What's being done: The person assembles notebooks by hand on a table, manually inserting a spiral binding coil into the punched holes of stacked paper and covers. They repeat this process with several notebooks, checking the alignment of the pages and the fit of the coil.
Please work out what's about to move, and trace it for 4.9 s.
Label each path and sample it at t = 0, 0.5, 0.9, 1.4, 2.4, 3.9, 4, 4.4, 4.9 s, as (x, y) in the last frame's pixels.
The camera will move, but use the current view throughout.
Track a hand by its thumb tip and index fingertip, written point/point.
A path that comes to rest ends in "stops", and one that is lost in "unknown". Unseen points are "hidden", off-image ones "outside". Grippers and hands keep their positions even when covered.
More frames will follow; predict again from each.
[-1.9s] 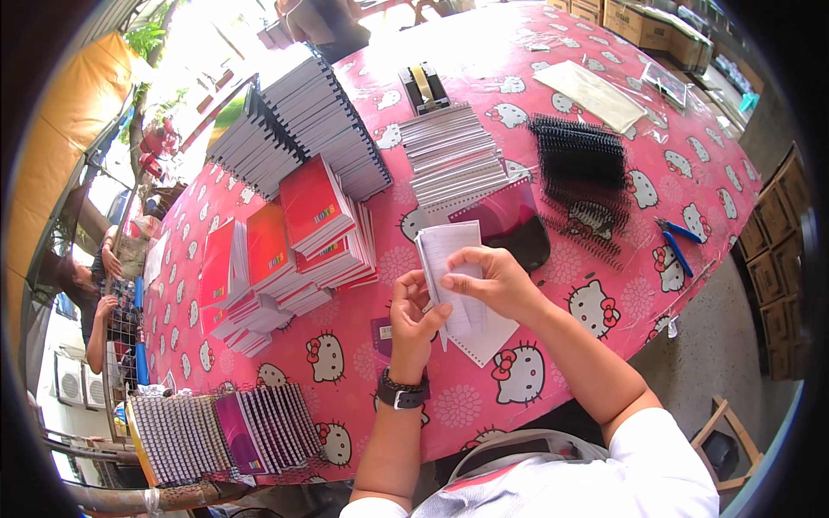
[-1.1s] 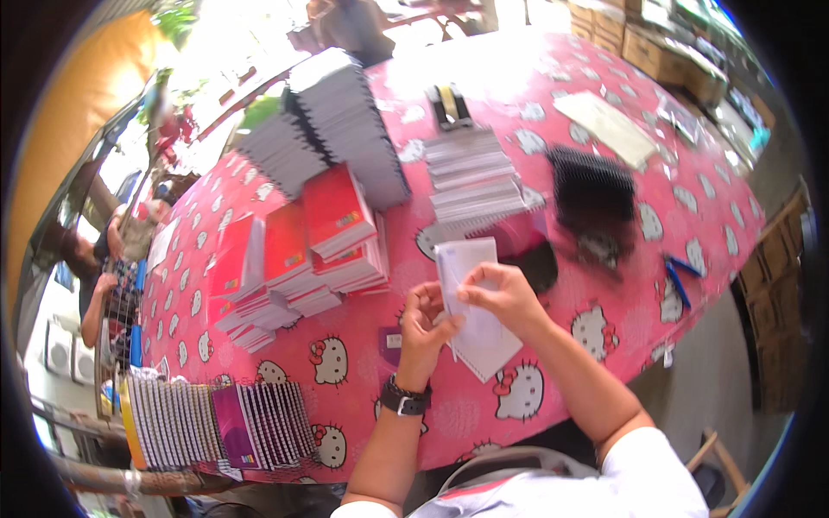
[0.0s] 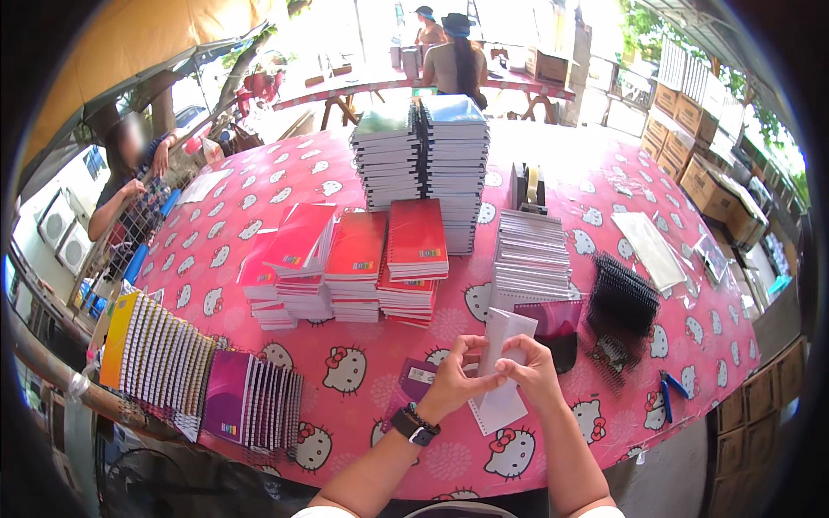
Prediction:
left hand: (502, 378)/(485, 341) (498, 374)/(483, 340) (494, 375)/(481, 342) (485, 369)/(474, 340) (490, 378)/(475, 335) stops

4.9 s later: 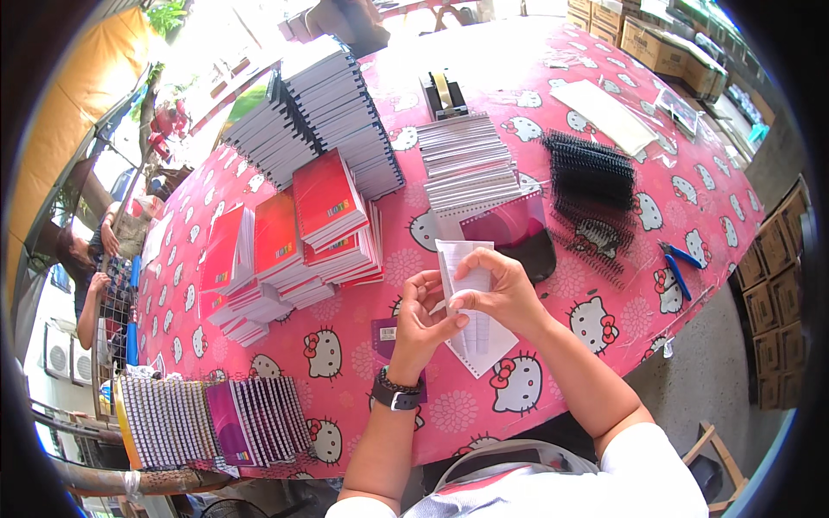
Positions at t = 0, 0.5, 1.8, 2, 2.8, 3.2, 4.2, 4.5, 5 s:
right hand: (450, 303)/(461, 279) (458, 274)/(456, 257) (459, 279)/(459, 264) (452, 294)/(455, 268) (455, 284)/(454, 263) (451, 294)/(454, 267) (456, 279)/(454, 250) (454, 293)/(457, 271) (455, 289)/(458, 264)

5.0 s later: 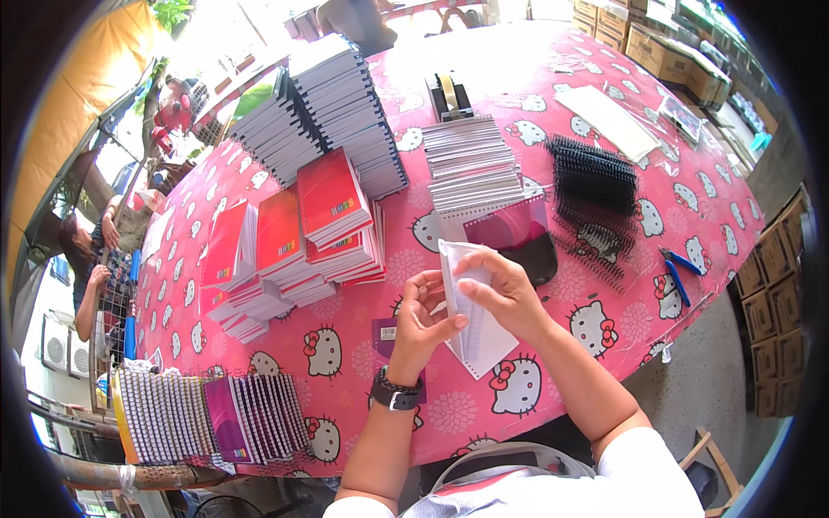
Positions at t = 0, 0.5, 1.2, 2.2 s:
right hand: (457, 290)/(460, 266) (461, 279)/(462, 263) (454, 289)/(459, 267) (459, 284)/(454, 238)

